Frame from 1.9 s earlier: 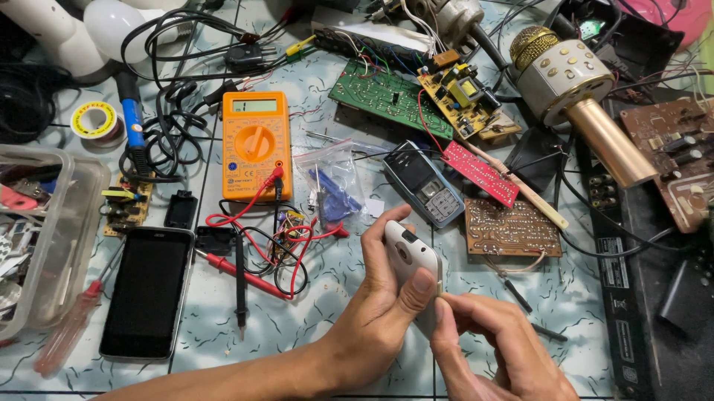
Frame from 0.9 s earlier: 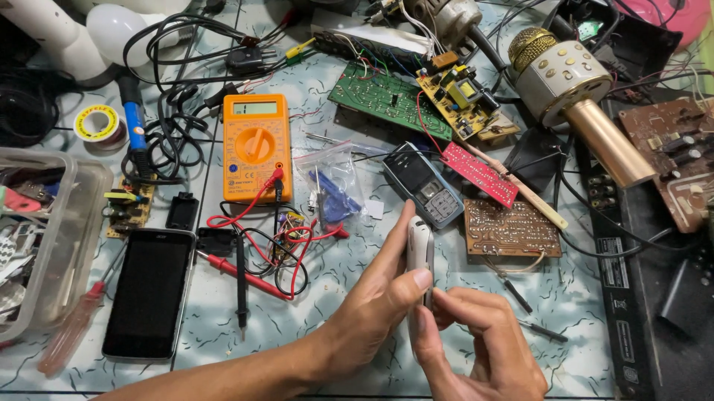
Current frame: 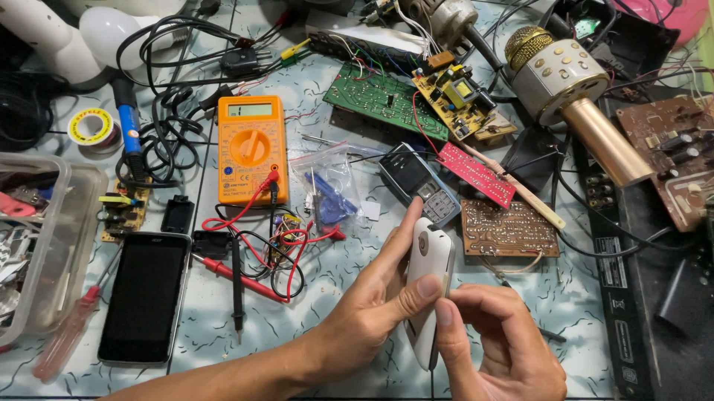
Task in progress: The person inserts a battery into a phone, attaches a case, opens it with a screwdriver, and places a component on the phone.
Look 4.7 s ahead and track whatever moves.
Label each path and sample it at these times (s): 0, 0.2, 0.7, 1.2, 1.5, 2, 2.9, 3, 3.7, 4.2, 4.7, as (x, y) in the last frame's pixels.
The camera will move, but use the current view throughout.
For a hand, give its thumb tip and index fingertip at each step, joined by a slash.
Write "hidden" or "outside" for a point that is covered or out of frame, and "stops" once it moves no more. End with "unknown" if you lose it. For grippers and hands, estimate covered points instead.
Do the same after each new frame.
white smartphone: (430, 290) (430, 290) (430, 293) (426, 294) (431, 296) (432, 298) (431, 301) (431, 300) (433, 305) stops
small thin phone side-button strip: hidden hidden (449, 287) (464, 303) (465, 300) (463, 301) (451, 290) (448, 289) (455, 290) (454, 291) hidden
left hand: (432, 279)/(419, 203) (434, 282)/(419, 203) (435, 282)/(425, 205) (433, 276)/(423, 208) (446, 286)/(428, 210) (432, 280)/(429, 210) (435, 281)/(424, 211) (434, 281)/(424, 211) (439, 280)/(430, 216) stops
right hand: (443, 300)/(450, 300) (444, 302)/(448, 300) (450, 298)/(454, 300) (464, 313)/(471, 304) (465, 313)/(470, 305) (481, 314)/(485, 303) (457, 292)/(456, 285) (460, 291)/(456, 283) (465, 303)/(459, 283) (449, 310)/(457, 285) (455, 310)/(453, 288)

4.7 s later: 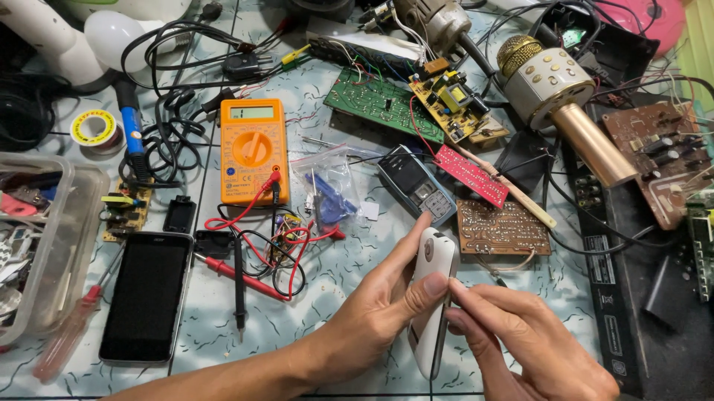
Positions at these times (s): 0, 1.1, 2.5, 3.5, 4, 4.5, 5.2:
white smartphone: (433, 301) (424, 296) (473, 310) (476, 332) (454, 347) (450, 341) (449, 349)
small thin phone side-button strip: hidden (442, 281) (464, 303) hidden hidden hidden hidden
left hand: (439, 279)/(429, 215) (427, 273)/(424, 209) (456, 306)/(462, 291) (459, 310)/(474, 288) (447, 318)/(454, 312) (454, 325)/(457, 300) (451, 330)/(446, 314)
right hand: (455, 304)/(453, 282) (457, 299)/(447, 269) (501, 322)/(498, 313) (484, 351)/(487, 327) (456, 391)/(467, 352) (474, 392)/(473, 358) (452, 394)/(471, 359)

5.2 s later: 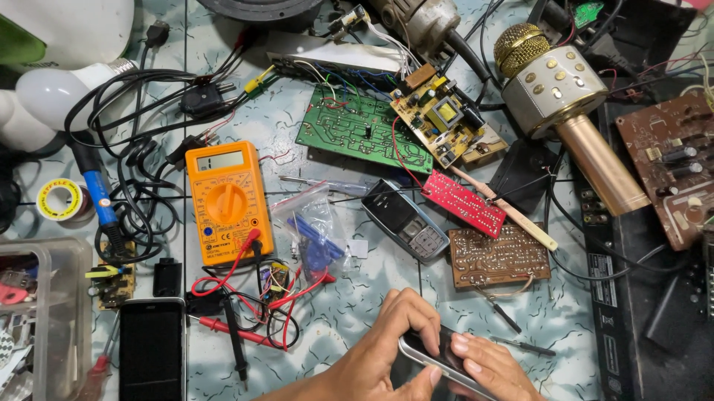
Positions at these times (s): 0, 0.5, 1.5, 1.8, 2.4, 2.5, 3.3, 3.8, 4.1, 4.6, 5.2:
white smartphone: (444, 361) (448, 353) (470, 353) (456, 345) (459, 342) (460, 342) (458, 339) stops
left hand: (439, 365)/(434, 345) (436, 370)/(456, 325) (453, 358)/(462, 333) (442, 346)/(458, 332) (442, 342)/(458, 332) (441, 341)/(458, 333) (443, 338)/(457, 330) (440, 339)/(456, 332) (441, 338)/(458, 331) (431, 330)/(456, 332) (436, 325)/(458, 328)
right hand: (452, 387)/(470, 360) (454, 387)/(476, 361) (489, 371)/(503, 349) (474, 361)/(483, 351) (474, 361)/(482, 360) (478, 359)/(490, 363) (482, 352)/(485, 343) (490, 357)/(484, 343) (495, 356)/(477, 342) (489, 372)/(463, 348) (486, 346)/(466, 337)

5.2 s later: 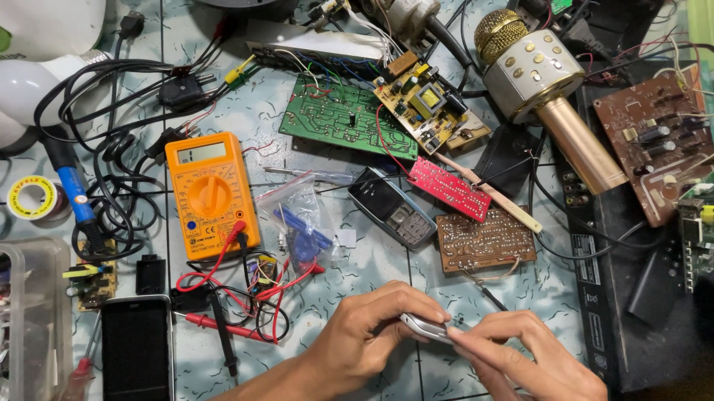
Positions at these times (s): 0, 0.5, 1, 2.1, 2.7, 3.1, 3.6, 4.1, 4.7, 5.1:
right hand: (468, 337)/(448, 329) (460, 344)/(457, 334) (470, 345)/(468, 339) (481, 349)/(477, 330) (458, 347)/(465, 336) (457, 340)/(460, 339) (456, 341)/(462, 342) (463, 343)/(466, 337) (464, 348)/(462, 342) (460, 348)/(461, 343)

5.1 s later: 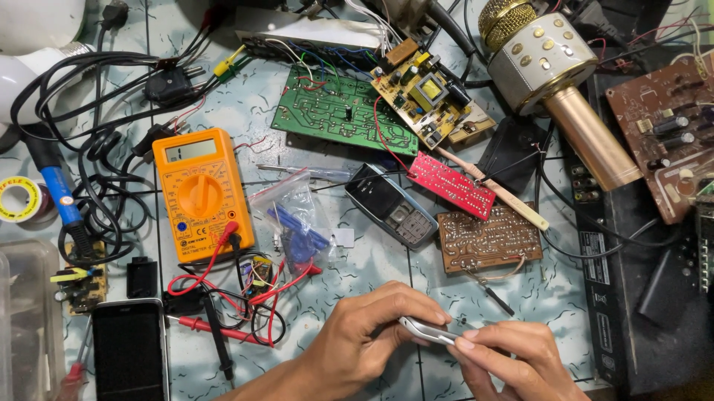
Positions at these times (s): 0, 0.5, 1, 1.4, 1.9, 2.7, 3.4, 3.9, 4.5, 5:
left hand: (419, 320)/(441, 322) (414, 320)/(441, 321) (420, 322)/(443, 324) (422, 324)/(443, 325) (410, 321)/(440, 323) (420, 322)/(444, 323) (414, 323)/(443, 325) (417, 324)/(440, 329) (418, 331)/(440, 336) (422, 331)/(444, 332)
right hand: (460, 349)/(461, 343) (462, 344)/(459, 338) (469, 354)/(465, 333) (464, 359)/(469, 336) (457, 353)/(449, 342) (476, 363)/(452, 339) (454, 346)/(451, 338) (452, 350)/(454, 343) (458, 366)/(457, 359) (455, 358)/(463, 345)

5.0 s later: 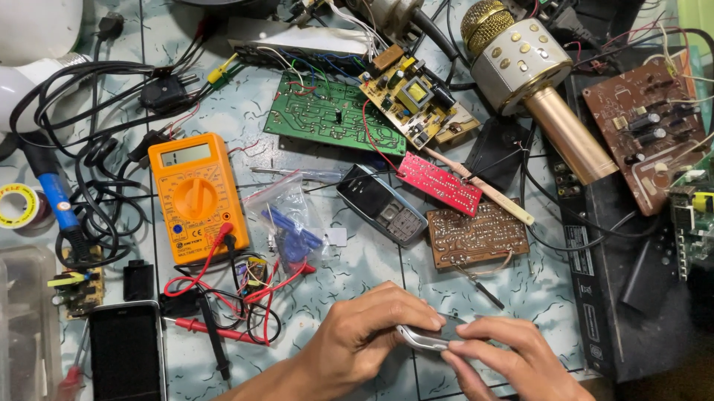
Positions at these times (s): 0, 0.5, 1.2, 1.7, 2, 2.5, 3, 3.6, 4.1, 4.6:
left hand: (413, 326)/(435, 327) (408, 322)/(433, 324) (401, 319)/(435, 320) (406, 319)/(434, 322) (401, 318)/(432, 321) (412, 322)/(433, 324) (414, 325)/(435, 324) (414, 320)/(438, 323) stops
right hand: (448, 353)/(454, 340) (451, 351)/(453, 344) (453, 344)/(454, 337) (447, 338)/(449, 342) (444, 339)/(444, 339) (443, 347)/(458, 334) (452, 352)/(461, 342) stops

